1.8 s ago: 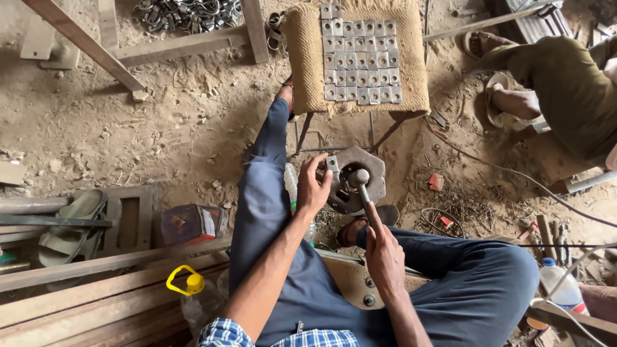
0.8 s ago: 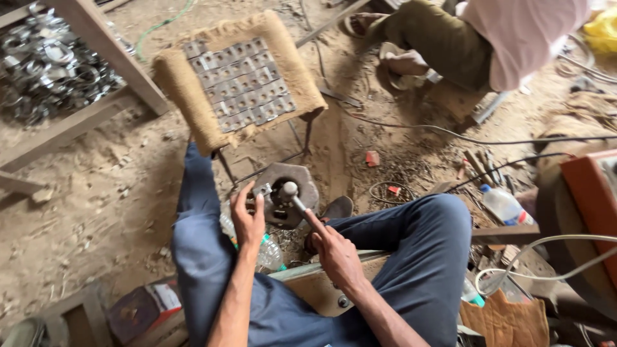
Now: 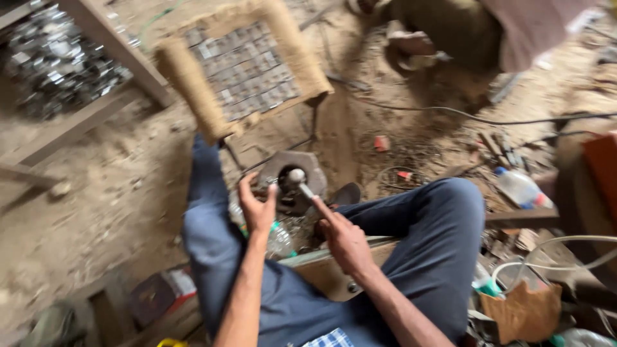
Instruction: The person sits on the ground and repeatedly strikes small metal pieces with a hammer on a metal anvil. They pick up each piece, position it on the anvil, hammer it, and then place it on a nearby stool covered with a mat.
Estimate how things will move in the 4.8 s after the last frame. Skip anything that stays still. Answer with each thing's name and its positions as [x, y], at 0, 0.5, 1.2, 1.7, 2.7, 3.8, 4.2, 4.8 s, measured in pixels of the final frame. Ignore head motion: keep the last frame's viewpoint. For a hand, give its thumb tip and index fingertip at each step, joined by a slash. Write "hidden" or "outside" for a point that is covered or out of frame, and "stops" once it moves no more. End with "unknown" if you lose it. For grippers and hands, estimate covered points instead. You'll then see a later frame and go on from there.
ball-peen hammer: [307, 191] [313, 190] [314, 190] [314, 189] [293, 179] [292, 173] [291, 184] [319, 193]
small metal plate with hole: [269, 183] [286, 180] [282, 175] [280, 172] [277, 174] [277, 169] [274, 168] [269, 183]
left hand: [272, 186]/[256, 174] [277, 183]/[265, 168] [284, 183]/[275, 168] [280, 179]/[267, 166] [263, 192]/[259, 169] [267, 188]/[265, 165] [269, 185]/[271, 169] [276, 177]/[272, 175]
right hand: [323, 223]/[317, 197] [329, 222]/[324, 195] [331, 220]/[327, 193] [332, 220]/[327, 192] [312, 210]/[302, 183] [314, 200]/[303, 177] [314, 212]/[299, 189] [335, 219]/[331, 195]

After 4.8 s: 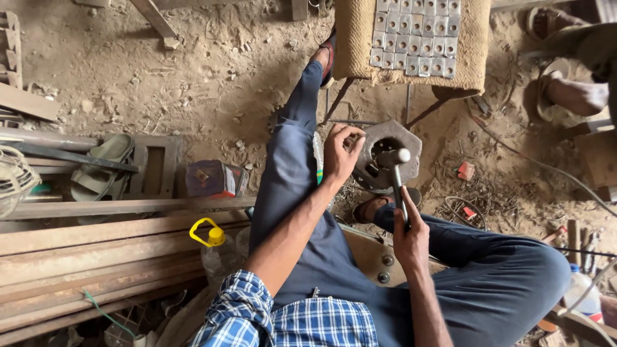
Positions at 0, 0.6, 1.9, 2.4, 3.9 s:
ball-peen hammer: [397, 176] [394, 174] [383, 150] [391, 152] [405, 157]
small metal plate with hole: [354, 141] [362, 145] [364, 130] [360, 135] [370, 138]
left hand: [363, 139]/[361, 135] [352, 149]/[365, 135] [345, 144]/[351, 126] [356, 139]/[355, 125] [370, 140]/[365, 140]
right hand: [398, 208]/[406, 185] [394, 208]/[403, 184] [387, 183]/[392, 157] [393, 193]/[403, 164] [404, 193]/[413, 168]

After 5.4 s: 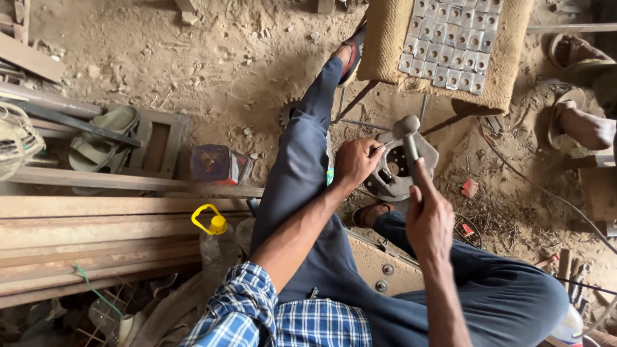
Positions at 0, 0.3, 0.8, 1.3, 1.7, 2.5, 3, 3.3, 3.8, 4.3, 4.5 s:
ball-peen hammer: [412, 151] [428, 154] [422, 156] [419, 155] [426, 153] [400, 157] [403, 157] [420, 154] [414, 155] [422, 154] [408, 158]
right hand: [414, 187]/[422, 161] [417, 191]/[435, 167] [413, 193]/[426, 168] [411, 193]/[424, 167] [415, 193]/[431, 168] [401, 193]/[410, 168] [404, 191]/[410, 168] [413, 195]/[425, 169] [409, 194]/[420, 169] [414, 190]/[426, 166] [408, 194]/[417, 170]

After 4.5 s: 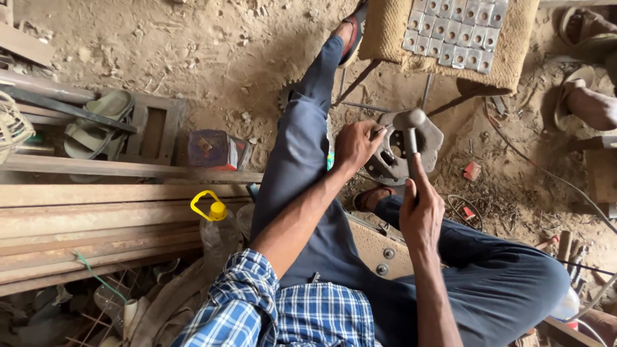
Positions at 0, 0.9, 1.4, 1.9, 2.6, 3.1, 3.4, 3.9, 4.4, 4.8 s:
ball-peen hammer: [411, 142] [408, 156] [408, 157] [411, 154] [402, 136] [421, 128] [394, 134] [407, 156] stops
small metal plate with hole: [385, 127] [376, 127] [378, 119] [386, 120] [378, 119] [384, 121] [376, 117] [383, 119] [370, 127] [362, 124]
left hand: [384, 129]/[380, 133] [371, 127]/[373, 116] [380, 117]/[375, 103] [369, 116]/[376, 113] [362, 121]/[377, 115] [355, 123]/[370, 119] [355, 122]/[365, 116] [374, 123]/[383, 106] [370, 132]/[365, 124] [374, 125]/[365, 115]
right hand: [410, 179]/[420, 153] [403, 194]/[416, 168] [402, 195]/[415, 170] [409, 189]/[420, 164] [403, 173]/[410, 145] [416, 168]/[428, 143] [395, 171]/[401, 141] [404, 194]/[416, 167] stops

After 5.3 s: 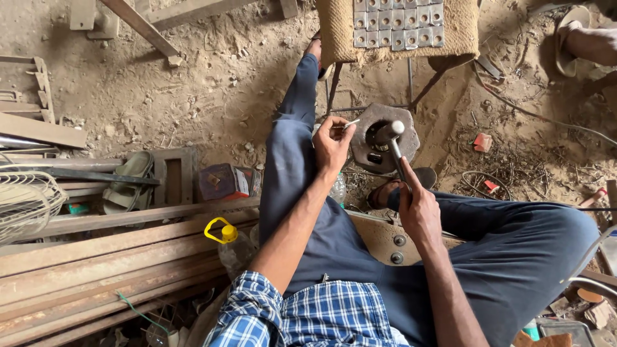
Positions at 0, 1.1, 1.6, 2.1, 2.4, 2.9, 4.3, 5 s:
ball-peen hammer: [395, 148] [394, 150] [393, 128] [402, 117] [392, 128] [385, 129] [387, 131] [393, 122]
small metal plate with hole: [351, 123] [361, 130] [370, 126] stops
left hand: [354, 125]/[348, 125] [365, 129]/[360, 131] [369, 130]/[365, 133] stops
right hand: [402, 185]/[406, 157] [404, 185]/[405, 157] [400, 166]/[402, 139] [406, 158]/[411, 129] [402, 161]/[400, 134] [400, 162]/[396, 134] [397, 164]/[397, 136] [405, 162]/[405, 134]

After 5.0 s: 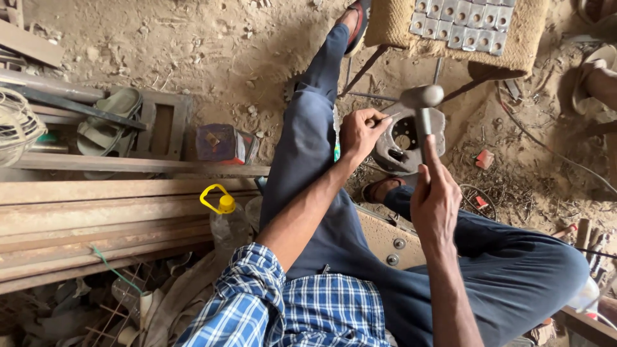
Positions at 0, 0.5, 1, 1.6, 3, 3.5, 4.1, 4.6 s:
ball-peen hammer: [424, 122] [427, 126] [426, 123] [413, 130] [409, 131] [411, 126] [429, 119] [448, 127]
right hand: [425, 166]/[434, 138] [424, 167]/[433, 140] [422, 169]/[433, 140] [412, 176]/[417, 144] [411, 171]/[418, 141] [413, 166]/[422, 136] [423, 163]/[438, 133] [436, 170]/[454, 141]

